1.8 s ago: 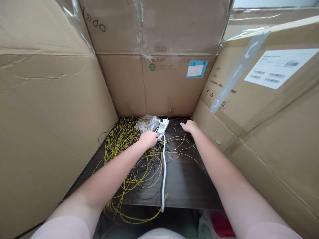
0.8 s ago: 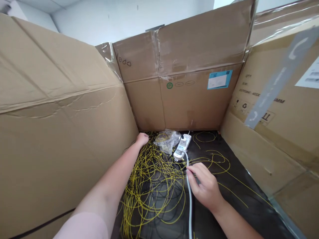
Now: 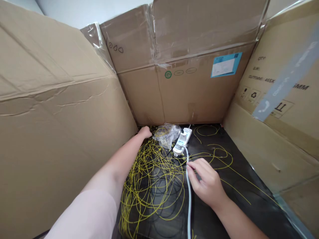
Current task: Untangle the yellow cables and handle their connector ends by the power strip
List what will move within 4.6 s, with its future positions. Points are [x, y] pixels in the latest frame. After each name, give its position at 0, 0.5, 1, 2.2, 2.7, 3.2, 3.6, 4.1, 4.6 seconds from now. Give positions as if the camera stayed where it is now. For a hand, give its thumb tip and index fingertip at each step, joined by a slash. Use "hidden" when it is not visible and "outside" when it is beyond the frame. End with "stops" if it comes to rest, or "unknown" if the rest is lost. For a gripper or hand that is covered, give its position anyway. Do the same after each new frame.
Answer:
yellow cable with connectors: hidden [150, 131] [162, 153] [167, 153] [179, 151] [205, 147] [189, 176] stops
left hand: [151, 136]/[151, 134] [153, 132]/[152, 133] [163, 156]/[160, 155] [158, 152]/[158, 154] [148, 146]/[149, 149] [149, 147]/[143, 146] [179, 157]/[182, 155] [184, 167]/[188, 168] [178, 156]/[179, 158]
right hand: [190, 171]/[187, 168] [190, 170]/[186, 168] [189, 170]/[186, 171] [183, 136]/[181, 142] unknown

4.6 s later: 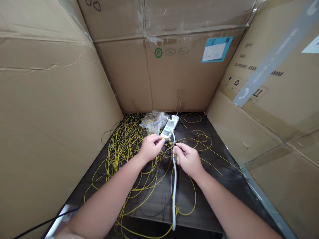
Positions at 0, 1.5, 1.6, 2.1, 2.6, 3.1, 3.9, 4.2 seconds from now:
yellow cable with connectors: [174, 159] [177, 167] [177, 167] [177, 168] [177, 168] [179, 170] stops
left hand: [166, 140]/[166, 143] [170, 147]/[170, 145] [169, 146]/[169, 145] [170, 147]/[171, 146] [170, 146]/[171, 146] [170, 147]/[171, 146] [169, 146]/[170, 146] [171, 147]/[171, 151]
right hand: [174, 147]/[172, 147] [170, 152]/[171, 152] [169, 153]/[169, 154] [170, 151]/[168, 153] [171, 149]/[170, 152] [172, 150]/[172, 155] [171, 151]/[169, 151] [170, 150]/[169, 154]

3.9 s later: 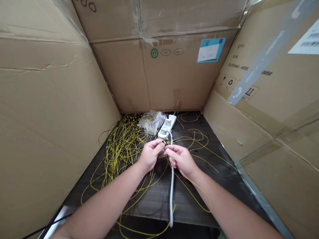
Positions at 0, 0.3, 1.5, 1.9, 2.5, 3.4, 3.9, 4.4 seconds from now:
yellow cable with connectors: [175, 169] [176, 169] [178, 169] [194, 98] [198, 84] [204, 64] [195, 92] [207, 94]
left hand: [166, 145]/[166, 146] [167, 146]/[168, 150] [171, 151]/[172, 151] [156, 130]/[158, 129] [146, 121]/[148, 123] [147, 129]/[148, 131] [152, 133]/[153, 134] [161, 144]/[161, 143]
right hand: [168, 150]/[166, 150] [167, 149]/[166, 153] [173, 146]/[172, 148] [241, 67]/[229, 78] unknown

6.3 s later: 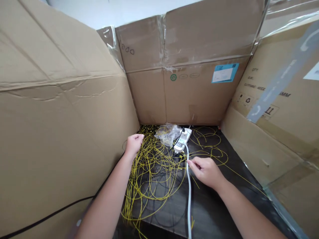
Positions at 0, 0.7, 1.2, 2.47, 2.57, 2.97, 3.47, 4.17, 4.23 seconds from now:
yellow cable with connectors: hidden [157, 142] [160, 139] [163, 142] [168, 145] [181, 138] [174, 170] [174, 175] [173, 176]
left hand: [144, 135]/[144, 139] [156, 144]/[159, 142] [160, 138]/[161, 139] [156, 137]/[156, 135] [153, 136]/[153, 134] [157, 143]/[155, 138] [180, 155]/[182, 160] [179, 162]/[181, 171] [180, 163]/[180, 172]
right hand: [189, 163]/[196, 171] [190, 163]/[196, 171] [190, 163]/[195, 171] [166, 139]/[169, 145] unknown

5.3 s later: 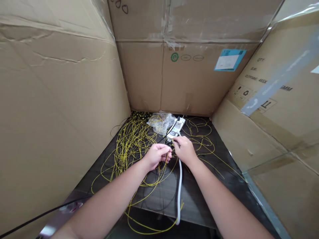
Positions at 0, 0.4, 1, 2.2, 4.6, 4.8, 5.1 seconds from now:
yellow cable with connectors: [163, 166] [164, 166] [164, 167] [165, 163] hidden [229, 109] [203, 126]
left hand: [171, 148]/[171, 152] [171, 148]/[171, 152] [171, 148]/[172, 152] [173, 150]/[174, 148] [162, 125]/[163, 124] [173, 132]/[175, 133] [170, 139]/[172, 138]
right hand: [175, 142]/[171, 141] [174, 145]/[172, 145] [173, 147]/[172, 149] [174, 149]/[172, 153] unknown

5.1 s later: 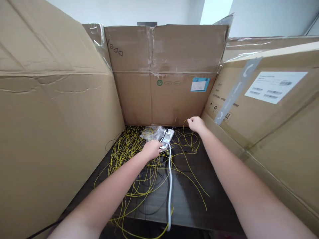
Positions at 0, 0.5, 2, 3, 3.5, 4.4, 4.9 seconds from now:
yellow cable with connectors: hidden hidden [131, 139] [130, 135] [145, 138] [163, 161] [163, 162]
left hand: [161, 150]/[163, 149] [157, 145]/[159, 146] [134, 138]/[133, 138] [132, 125]/[133, 127] [147, 133]/[147, 135] [168, 153]/[172, 149] [167, 151]/[169, 152]
right hand: [187, 120]/[189, 124] [179, 125]/[180, 122] [175, 152]/[181, 158] [174, 152]/[180, 159] [174, 152]/[180, 159] [173, 148]/[171, 150] [170, 149]/[170, 153]

